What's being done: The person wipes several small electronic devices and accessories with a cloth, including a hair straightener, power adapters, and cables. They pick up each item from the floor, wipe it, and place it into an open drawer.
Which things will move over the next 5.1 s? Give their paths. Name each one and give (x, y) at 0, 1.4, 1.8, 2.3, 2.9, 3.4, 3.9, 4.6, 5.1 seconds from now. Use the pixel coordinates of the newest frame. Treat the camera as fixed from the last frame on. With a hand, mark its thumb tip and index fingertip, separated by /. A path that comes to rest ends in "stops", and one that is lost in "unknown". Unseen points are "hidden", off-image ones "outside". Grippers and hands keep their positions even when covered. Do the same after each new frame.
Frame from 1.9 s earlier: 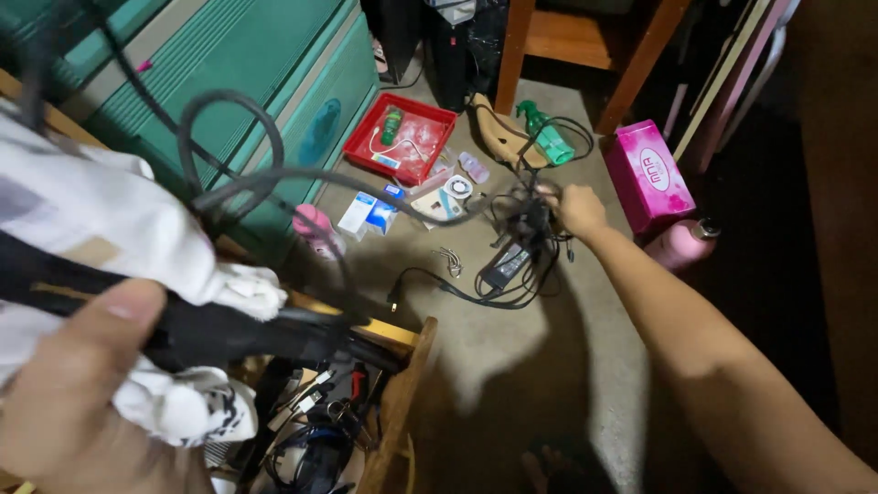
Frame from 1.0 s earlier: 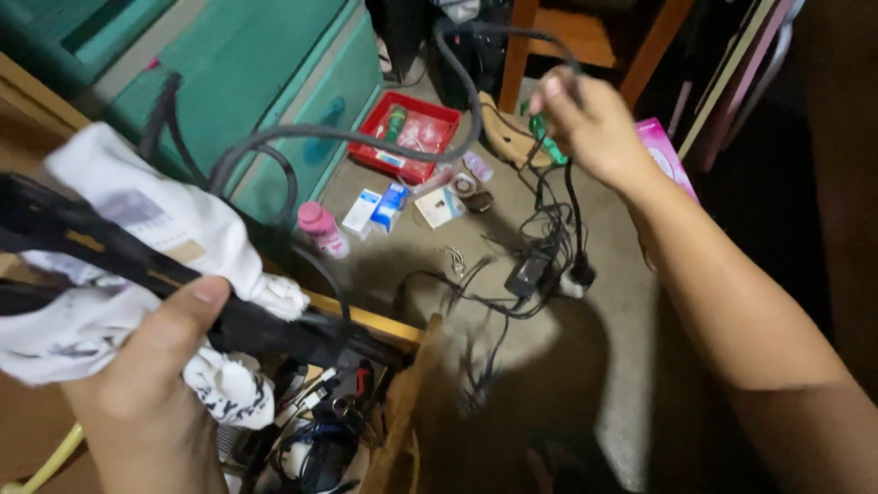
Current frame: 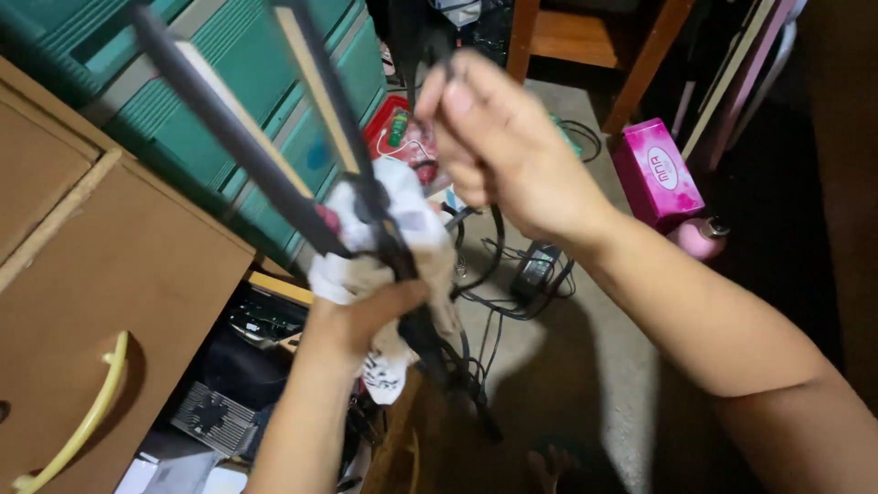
white patterned cloth: (384, 254) (258, 472) (275, 451) outside (259, 419) (208, 383) (246, 350) (317, 315) (475, 225)
black hair straightener: (350, 226) (255, 375) (346, 427) (372, 474) (373, 475) (361, 478) (361, 478) hidden hidden
black power adapter with cord: (536, 269) (536, 269) (536, 269) (536, 269) (536, 269) (536, 269) (536, 269) (524, 235) (556, 209)
left hand: (427, 294)/(402, 208) (286, 486)/(285, 456) (356, 480)/(304, 461) outside/(206, 479) (278, 409)/(274, 398) (224, 392)/(215, 373) (263, 360)/(229, 323) (335, 319)/(314, 289) (497, 206)/(474, 209)
right hand: (446, 99)/(426, 124) (371, 315)/(338, 268) (379, 380)/(311, 400) (411, 427)/(348, 399) (409, 405)/(373, 381) (366, 448)/(329, 438) (551, 255)/(530, 233) (525, 268)/(531, 227) (544, 170)/(538, 195)

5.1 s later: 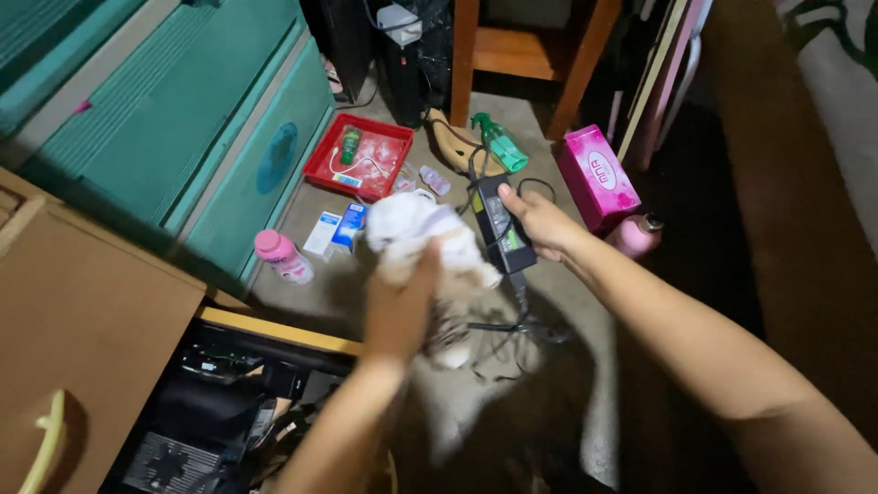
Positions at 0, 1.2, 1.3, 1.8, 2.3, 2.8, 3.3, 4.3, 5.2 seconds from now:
white patterned cloth: (425, 247) (432, 232) (446, 228) (446, 223) (393, 218) (402, 159) (472, 211) (266, 234) (405, 262)
black power adapter with cord: (502, 224) (499, 209) (508, 205) (529, 195) (514, 225) (613, 198) (692, 109) (206, 78) hidden
left hand: (444, 229)/(423, 230) (401, 179)/(424, 185) (419, 181)/(423, 179) (459, 159)/(412, 167) (419, 177)/(385, 193) (442, 163)/(403, 142) (509, 190)/(474, 150) (150, 123)/(237, 61) (474, 245)/(486, 164)
right hand: (490, 185)/(487, 209) (480, 244)/(465, 229) (483, 244)/(475, 216) (493, 249)/(516, 188) (515, 267)/(499, 203) (554, 240)/(553, 167) (563, 195)/(583, 103) (555, 228)/(562, 247) (624, 36)/(601, 67)

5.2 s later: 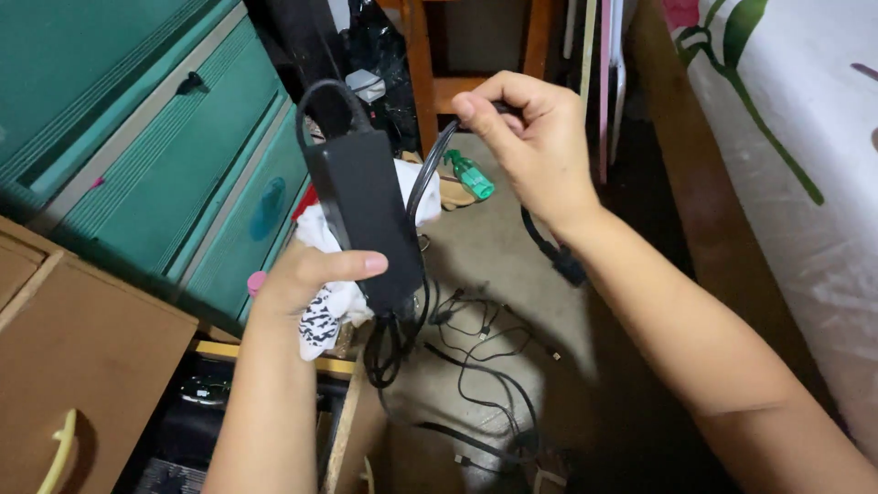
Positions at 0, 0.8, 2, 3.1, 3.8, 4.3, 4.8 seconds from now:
white patterned cloth: (333, 281) (381, 258) (416, 256) (477, 289) (389, 250) (329, 273) (368, 251)
black power adapter with cord: (368, 220) (380, 175) (624, 60) (516, 142) (461, 149) (440, 272) (449, 210)
left hand: (383, 262)/(399, 199) (421, 214)/(399, 167) (420, 214)/(416, 201) (490, 313)/(504, 301) (332, 187)/(378, 192) (287, 202)/(296, 218) (340, 198)/(320, 204)
right hand: (457, 99)/(458, 119) (388, 266)/(393, 160) (563, 95)/(577, 46) (530, 192)/(476, 139) (462, 232)/(429, 168) (463, 331)/(425, 272) (467, 267)/(475, 202)

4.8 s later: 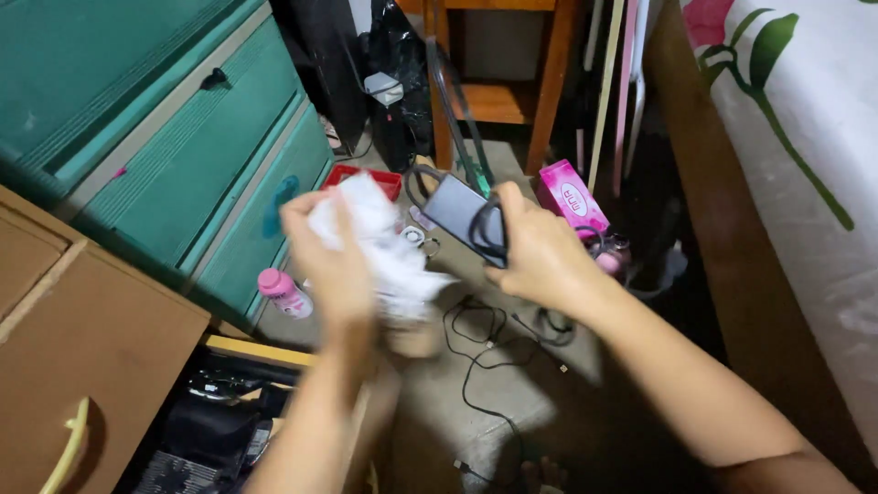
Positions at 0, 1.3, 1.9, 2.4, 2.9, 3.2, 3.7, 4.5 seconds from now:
white patterned cloth: (384, 254) (411, 265) outside outside outside outside outside outside
black power adapter with cord: (466, 217) (417, 173) (162, 221) (176, 428) (186, 477) (214, 486) outside (218, 442)
left hand: (360, 200)/(339, 204) (371, 200)/(395, 217) outside outside/(19, 396) (102, 443)/(119, 462) (214, 487)/(191, 457) outside/(205, 469) (230, 491)/(214, 441)
right hand: (482, 275)/(493, 210) (434, 205)/(446, 164) (152, 159)/(140, 239) (218, 463)/(218, 386) outside/(230, 446) outside/(245, 462) (218, 361)/(202, 317) (202, 381)/(202, 352)

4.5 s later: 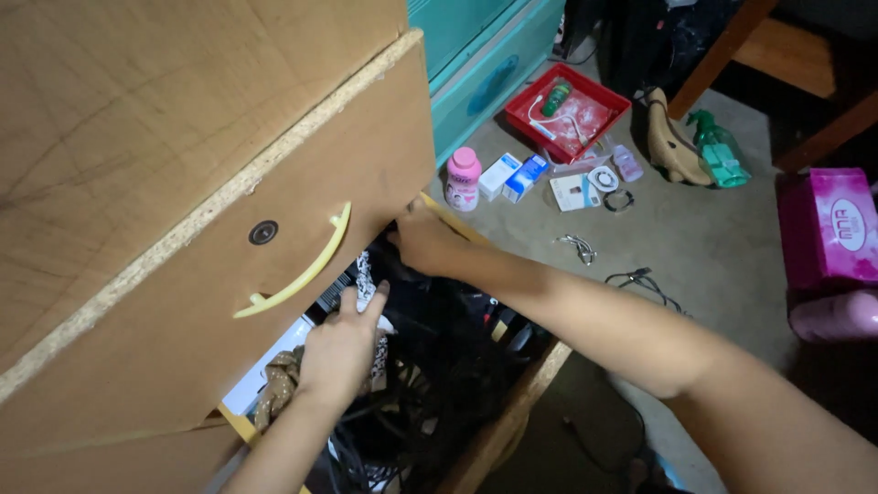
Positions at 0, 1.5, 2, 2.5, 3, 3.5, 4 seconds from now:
white patterned cloth: (350, 329) (472, 296) (625, 212) (622, 258) (702, 222) (721, 259) (599, 158)
short black cable: (645, 285) (644, 311) (822, 195) outside (807, 214) (829, 166) (764, 142)
left hand: (379, 338)/(381, 290) (502, 297)/(487, 265) (635, 210)/(670, 140) (648, 222)/(636, 223) (704, 198)/(729, 192) (734, 189)/(702, 186) (589, 54)/(588, 90)
right hand: (381, 231)/(387, 204) (655, 379)/(658, 353) (738, 196)/(719, 209) outside (731, 223)/(719, 247) (828, 106)/(769, 128) outside

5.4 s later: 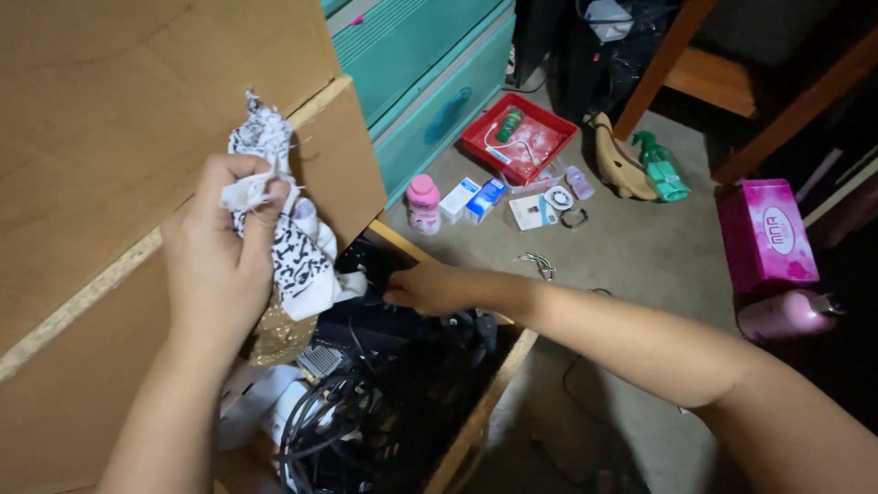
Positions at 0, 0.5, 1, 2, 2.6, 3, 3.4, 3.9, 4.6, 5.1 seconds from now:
white patterned cloth: (288, 233) (293, 240) (365, 256) (625, 225) (511, 248) (596, 206) (601, 244) (471, 257) (474, 201) (418, 277)
long black USB cable: (569, 384) (569, 384) (569, 384) (697, 177) (741, 204) (790, 170) (705, 171) (679, 206) (578, 188) (438, 172)
left hand: (276, 184)/(268, 187) (284, 199)/(275, 192) (361, 221)/(352, 214) (637, 156)/(607, 170) (507, 210)/(503, 230) (561, 163)/(549, 147) (603, 187)/(594, 181) (465, 197)/(462, 195) (455, 146)/(452, 151) (445, 214)/(444, 204)
right hand: (384, 297)/(399, 301) (388, 323)/(381, 305) (624, 319)/(626, 306) (752, 152)/(732, 172) outside (786, 181)/(766, 167) (813, 104)/(781, 125) outside (592, 199)/(586, 203) (440, 131)/(456, 166)

